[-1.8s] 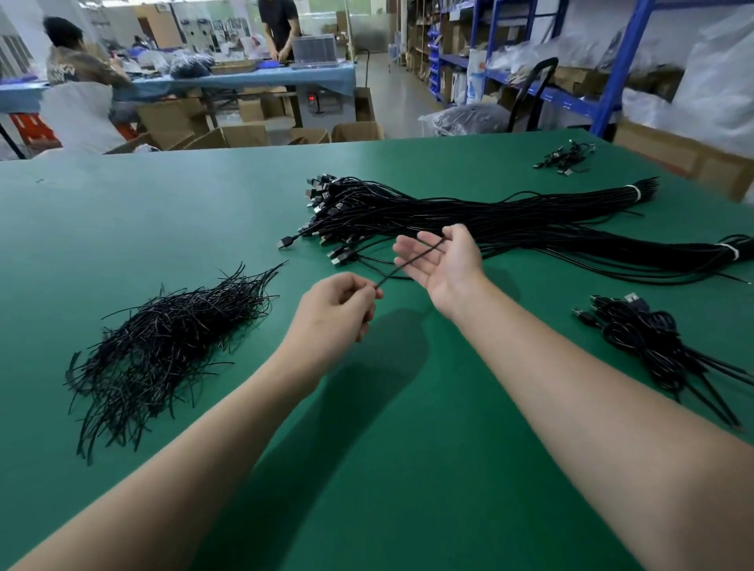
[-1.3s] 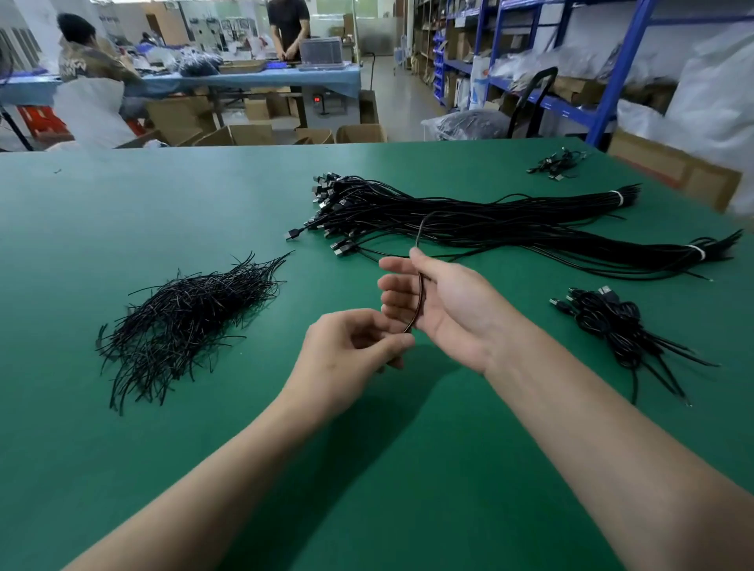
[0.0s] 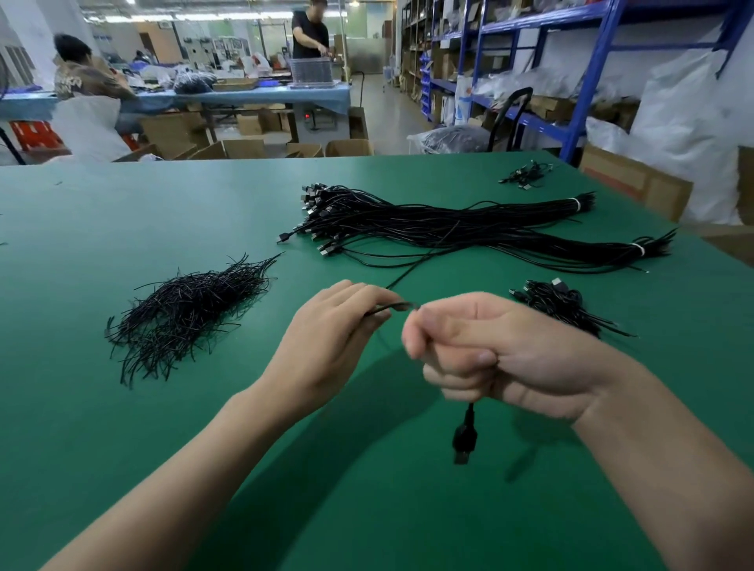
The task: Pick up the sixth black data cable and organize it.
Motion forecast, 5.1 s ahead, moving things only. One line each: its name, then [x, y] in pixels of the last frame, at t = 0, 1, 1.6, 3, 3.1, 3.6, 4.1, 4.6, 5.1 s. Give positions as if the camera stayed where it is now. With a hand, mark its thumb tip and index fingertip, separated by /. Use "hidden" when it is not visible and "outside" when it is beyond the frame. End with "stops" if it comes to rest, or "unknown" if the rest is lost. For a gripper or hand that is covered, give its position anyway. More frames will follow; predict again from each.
black USB data cable: [401, 307] [422, 355] [456, 313] [450, 303] [441, 303] [464, 320] [468, 325] [435, 351] [413, 363]
left hand: [381, 302]/[396, 302] [407, 337]/[386, 338] [431, 340]/[432, 371] [430, 350]/[422, 359] [427, 341]/[421, 341] [428, 347]/[404, 351] [434, 361]/[408, 367] [426, 329]/[410, 334] [412, 349]/[412, 346]
right hand: [416, 311]/[411, 351] [402, 313]/[399, 370] [455, 257]/[424, 274] [435, 279]/[422, 310] [427, 290]/[416, 319] [475, 272]/[450, 285] [470, 275]/[443, 294] [422, 304]/[425, 361] [412, 368]/[384, 384]

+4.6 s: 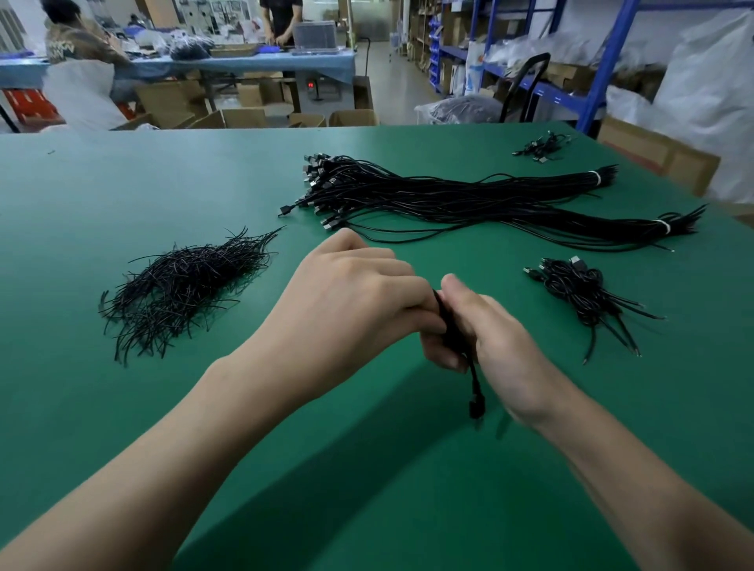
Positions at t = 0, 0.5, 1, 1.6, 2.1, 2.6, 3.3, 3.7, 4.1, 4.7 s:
black USB data cable: [451, 332] [425, 344] [417, 346] [430, 365] [412, 357] [441, 351] [436, 332] [434, 344] [433, 342] [441, 345]
left hand: [442, 308]/[423, 313] [424, 330]/[424, 326] [409, 321]/[395, 323] [406, 326]/[395, 328] [424, 367]/[403, 358] [414, 332]/[407, 368] [428, 334]/[418, 376] [451, 357]/[420, 364] [439, 354]/[414, 372] [434, 339]/[426, 380]
right hand: [437, 280]/[439, 343] [423, 350]/[393, 366] [417, 347]/[423, 344] [422, 348]/[435, 391] [410, 358]/[441, 370] [449, 324]/[417, 360] [444, 302]/[426, 327] [431, 311]/[430, 339] [430, 315]/[419, 341] [436, 304]/[436, 344]

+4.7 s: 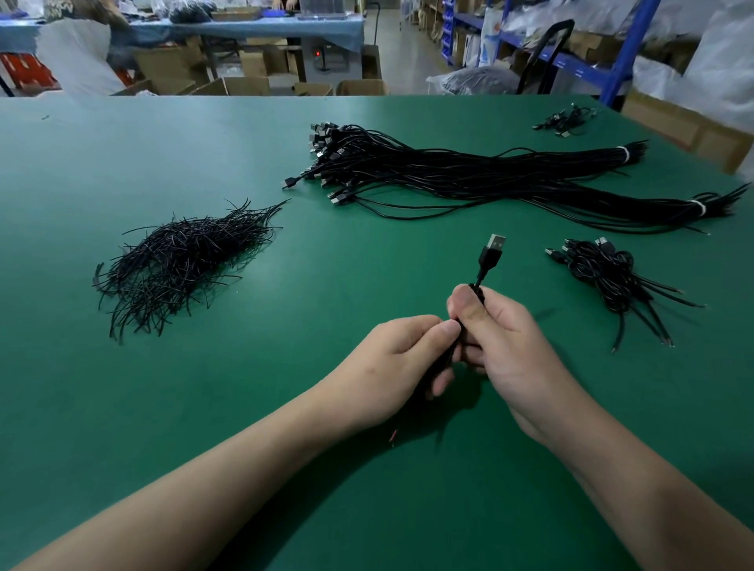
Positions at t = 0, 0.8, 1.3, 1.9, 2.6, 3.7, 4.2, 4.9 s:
black USB data cable: [459, 330] [460, 309] [451, 323] [449, 329] [453, 325] [452, 328] [452, 321] [444, 323]
left hand: [451, 322]/[441, 366] [460, 321]/[457, 332] [261, 257]/[236, 269] [199, 289]/[180, 294] [216, 251]/[212, 259] [428, 326]/[433, 341] [430, 306]/[422, 334] [430, 310]/[450, 318]
right hand: [456, 284]/[454, 328] [460, 285]/[449, 314] [451, 295]/[437, 320] [443, 301]/[431, 326] [450, 297]/[431, 320] [439, 301]/[428, 311] [453, 303]/[434, 312] [434, 295]/[427, 296]

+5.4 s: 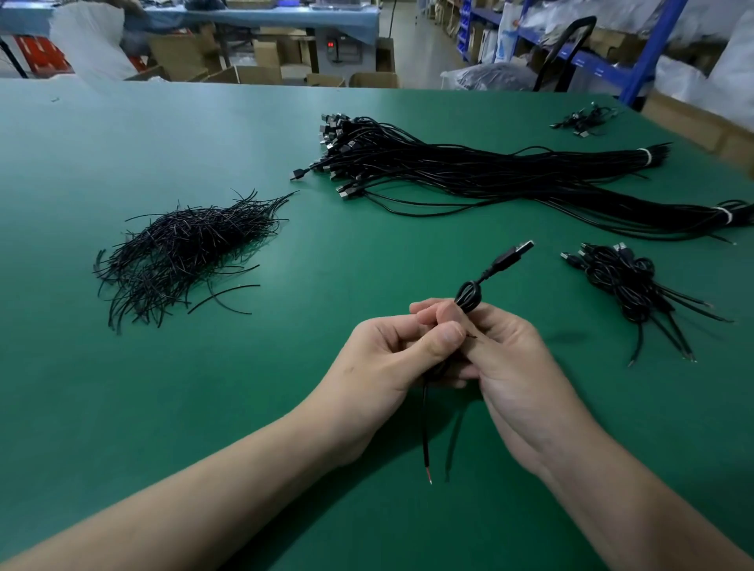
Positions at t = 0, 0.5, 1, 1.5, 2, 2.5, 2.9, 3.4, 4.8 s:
black USB data cable: [454, 330] [444, 334] [415, 315] [416, 313] [426, 318] [423, 339] [420, 342] [416, 330] [414, 327]
black twist tie: hidden hidden [442, 319] [445, 319] [440, 331] [436, 342] [433, 339] [432, 329] [428, 339]
left hand: [458, 328]/[475, 342] [455, 338]/[473, 350] [427, 315]/[445, 315] [431, 316]/[447, 315] [442, 331]/[449, 315] [428, 311]/[448, 340] [429, 330]/[458, 330] [423, 317]/[447, 325] [431, 322]/[440, 326]
right hand: [445, 311]/[417, 323] [456, 315]/[412, 323] [451, 316]/[454, 338] [457, 315]/[453, 321] [451, 327]/[451, 326] [446, 346]/[448, 349] [444, 344]/[449, 346] [437, 338]/[448, 343] [438, 343]/[449, 353]

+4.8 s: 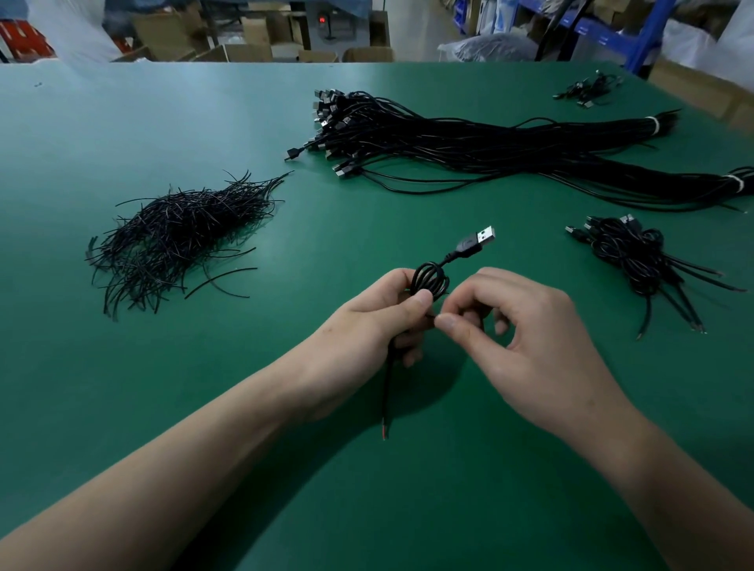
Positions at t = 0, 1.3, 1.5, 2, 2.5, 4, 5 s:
black USB data cable: [416, 304] [411, 295] [414, 301] [416, 300] [419, 305] [427, 323] [430, 323]
black twist tie: [431, 316] [430, 314] [432, 312] [437, 310] [441, 307] [448, 328] [447, 315]
left hand: [434, 298]/[443, 303] [427, 286]/[425, 304] [431, 296]/[429, 313] [430, 292]/[450, 309] [432, 299]/[444, 310] [438, 328]/[445, 296] [445, 321]/[441, 269]
right hand: [442, 319]/[453, 330] [433, 313]/[447, 328] [434, 318]/[449, 335] [434, 316]/[426, 302] [439, 318]/[449, 327] [452, 318]/[451, 334] [446, 321]/[453, 335]

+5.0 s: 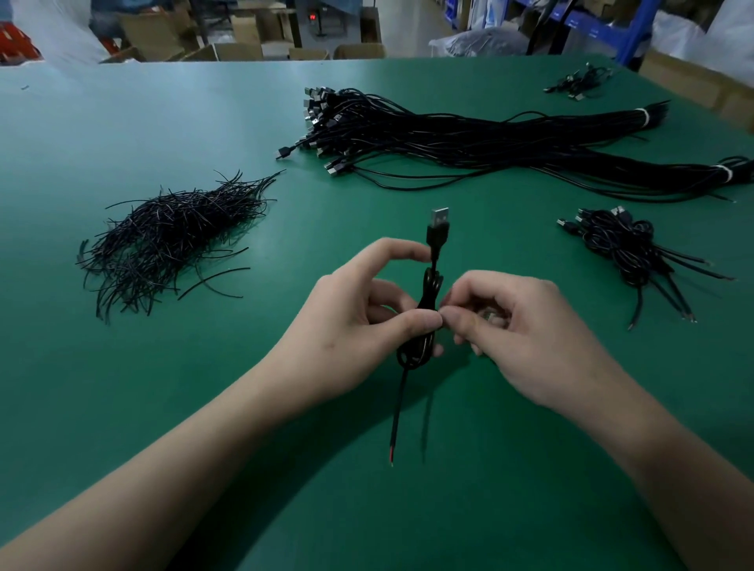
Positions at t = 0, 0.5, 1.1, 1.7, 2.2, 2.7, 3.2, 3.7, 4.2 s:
black USB data cable: [422, 318] [433, 304] [424, 299] [435, 289] [458, 302] [444, 297] [447, 292] stops
left hand: [437, 316]/[432, 264] [411, 309]/[440, 262] [436, 276]/[420, 293] [454, 287]/[427, 265] [451, 295]/[436, 276] [432, 274]/[426, 261] [455, 304]/[441, 291] [431, 274]/[427, 246] [452, 294]/[444, 300]
right hand: [439, 315]/[446, 329] [449, 296]/[454, 316] [444, 291]/[455, 306] [451, 258]/[466, 319] [465, 257]/[477, 312] [465, 263]/[480, 315] [467, 261]/[475, 316] [469, 256]/[483, 314] [472, 262]/[481, 317]

